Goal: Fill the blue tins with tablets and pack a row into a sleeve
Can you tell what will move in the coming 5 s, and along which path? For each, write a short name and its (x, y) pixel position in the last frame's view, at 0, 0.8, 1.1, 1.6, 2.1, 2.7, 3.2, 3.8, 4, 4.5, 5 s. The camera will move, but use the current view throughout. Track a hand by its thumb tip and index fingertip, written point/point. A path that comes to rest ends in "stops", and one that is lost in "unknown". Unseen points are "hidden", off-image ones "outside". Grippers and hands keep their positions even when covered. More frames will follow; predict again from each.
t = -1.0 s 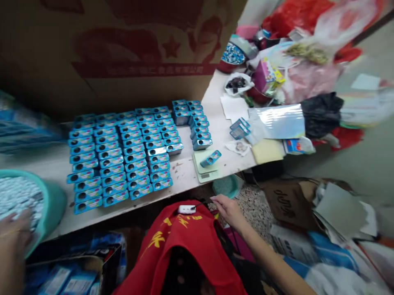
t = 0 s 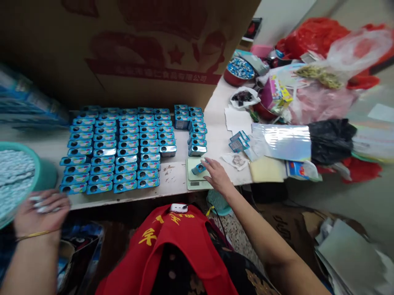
blue tin: (199, 169) (167, 155) stops
blue tin: (198, 150) (198, 150) (195, 151) (199, 166) (209, 163) stops
handful of white tablets: hidden (146, 220) (155, 213) (177, 193) (179, 203) (185, 195) (191, 180) (191, 175) (191, 174) (189, 176) (178, 187)
right hand: (207, 176)/(203, 164) (175, 157)/(172, 155) (200, 152)/(199, 151) (204, 169)/(203, 171) (195, 213)/(192, 211) (207, 185)/(201, 178) (197, 179)/(190, 174) (198, 172)/(190, 169) (197, 171)/(190, 169) (205, 166)/(201, 165) (218, 164)/(213, 164)

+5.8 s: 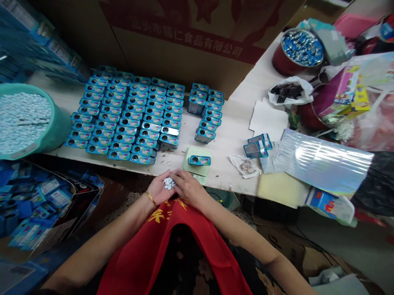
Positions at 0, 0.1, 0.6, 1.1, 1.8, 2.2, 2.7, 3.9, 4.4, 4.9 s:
handful of white tablets: (169, 184) (170, 183) (178, 175) (167, 174) (158, 198) (170, 185) (160, 180) (171, 184) (143, 186) (139, 186)
left hand: (172, 172)/(180, 170) (173, 171)/(180, 169) (182, 165)/(186, 162) (171, 166)/(177, 161) (164, 183)/(169, 184) (174, 173)/(178, 174) (164, 171)/(171, 168) (181, 179)/(187, 168) (148, 177)/(151, 172) (142, 179)/(145, 174)
right hand: (174, 187)/(169, 178) (176, 184)/(171, 179) (186, 172)/(183, 171) (198, 160)/(193, 157) (165, 196)/(161, 196) (176, 184)/(172, 182) (214, 161)/(209, 157) (190, 172)/(186, 169) (216, 164)/(216, 154) (203, 167)/(202, 154)

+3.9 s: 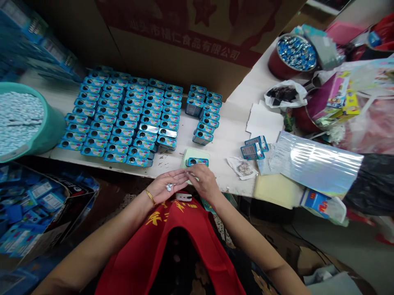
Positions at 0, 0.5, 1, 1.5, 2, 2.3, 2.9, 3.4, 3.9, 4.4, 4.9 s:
blue tin: (198, 162) (198, 162) (196, 162) (164, 149) stops
blue tin: (203, 136) (203, 136) (203, 136) (203, 136) (195, 148) (193, 161) (197, 161) stops
handful of white tablets: (169, 187) (141, 188) (136, 189) (135, 191) (153, 181) (155, 181) (151, 184) (152, 184) (163, 189) (175, 178) (140, 186)
left hand: (180, 182)/(186, 170) (146, 180)/(149, 174) (140, 181)/(143, 176) (139, 184)/(142, 178) (155, 174)/(161, 170) (156, 173)/(163, 169) (151, 176)/(159, 172) (153, 175)/(160, 171) (166, 178)/(173, 176) (178, 170)/(184, 168) (141, 178)/(146, 172)
right hand: (188, 174)/(184, 171) (214, 167)/(214, 157) (201, 169)/(201, 156) (180, 149)/(180, 142) (199, 153)/(197, 152) (196, 166)/(195, 161) (213, 168)/(215, 159) (207, 168)/(211, 157) (176, 190)/(171, 184) (191, 171)/(187, 167) (215, 166)/(219, 154)

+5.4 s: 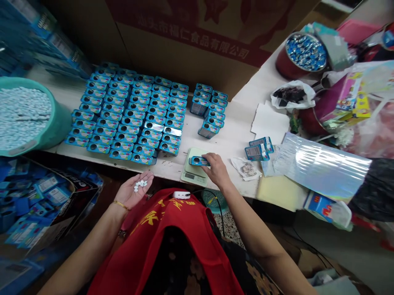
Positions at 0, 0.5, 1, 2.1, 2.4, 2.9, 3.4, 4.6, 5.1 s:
blue tin: (199, 161) (167, 157) stops
blue tin: (209, 129) (209, 129) (203, 141) (202, 163) stops
handful of white tablets: (140, 185) (138, 187) (147, 188) (154, 186) (154, 187) (168, 184) (163, 192) (157, 186) (150, 187)
left hand: (141, 177)/(146, 171) (139, 178)/(145, 171) (150, 179)/(154, 175) (155, 178)/(161, 174) (156, 178)/(161, 175) (169, 175)/(175, 172) (169, 182)/(173, 182) (160, 177)/(166, 174) (153, 178)/(159, 175)
right hand: (202, 167)/(202, 156) (179, 152)/(179, 144) (207, 145)/(206, 145) (219, 169)/(218, 161) (214, 170)/(214, 161) (183, 184)/(177, 177) (170, 193)/(167, 193) (223, 160)/(220, 160) (210, 168)/(212, 155)

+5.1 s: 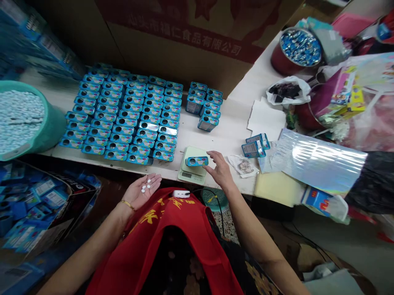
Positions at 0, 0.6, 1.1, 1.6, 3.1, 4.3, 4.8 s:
blue tin: (197, 161) (186, 169) (193, 170) (198, 160) (199, 161) (192, 166) (198, 159)
handful of white tablets: (146, 186) (170, 174) (176, 172) (160, 182) (163, 184) (177, 167) (166, 171)
left hand: (149, 178)/(154, 174) (172, 164)/(176, 164) (177, 163)/(181, 163) (165, 178)/(166, 172) (165, 178)/(170, 175) (176, 160)/(180, 159) (168, 163)/(172, 163)
right hand: (205, 166)/(207, 153) (194, 177)/(190, 165) (198, 178)/(192, 167) (201, 166)/(204, 156) (207, 171)/(215, 160) (200, 174)/(194, 162) (203, 165)/(203, 157)

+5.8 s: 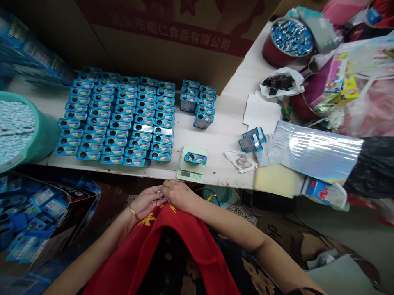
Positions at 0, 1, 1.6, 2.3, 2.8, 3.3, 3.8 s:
blue tin: (204, 119) (204, 119) (195, 135) (196, 158) (196, 158) (193, 155) (179, 119)
handful of white tablets: (160, 193) (148, 181) (154, 188) (160, 193) (161, 192) (153, 188) (142, 192)
left hand: (165, 194)/(168, 187) (151, 178)/(152, 172) (156, 184)/(158, 179) (165, 194)/(170, 182) (165, 195)/(171, 184) (152, 183)/(157, 179) (142, 188)/(144, 181)
right hand: (163, 196)/(163, 195) (168, 157)/(166, 149) (200, 139)/(198, 138) (164, 196)/(163, 194) (165, 195)/(163, 193) (199, 158)/(195, 147) (183, 114)/(182, 107)

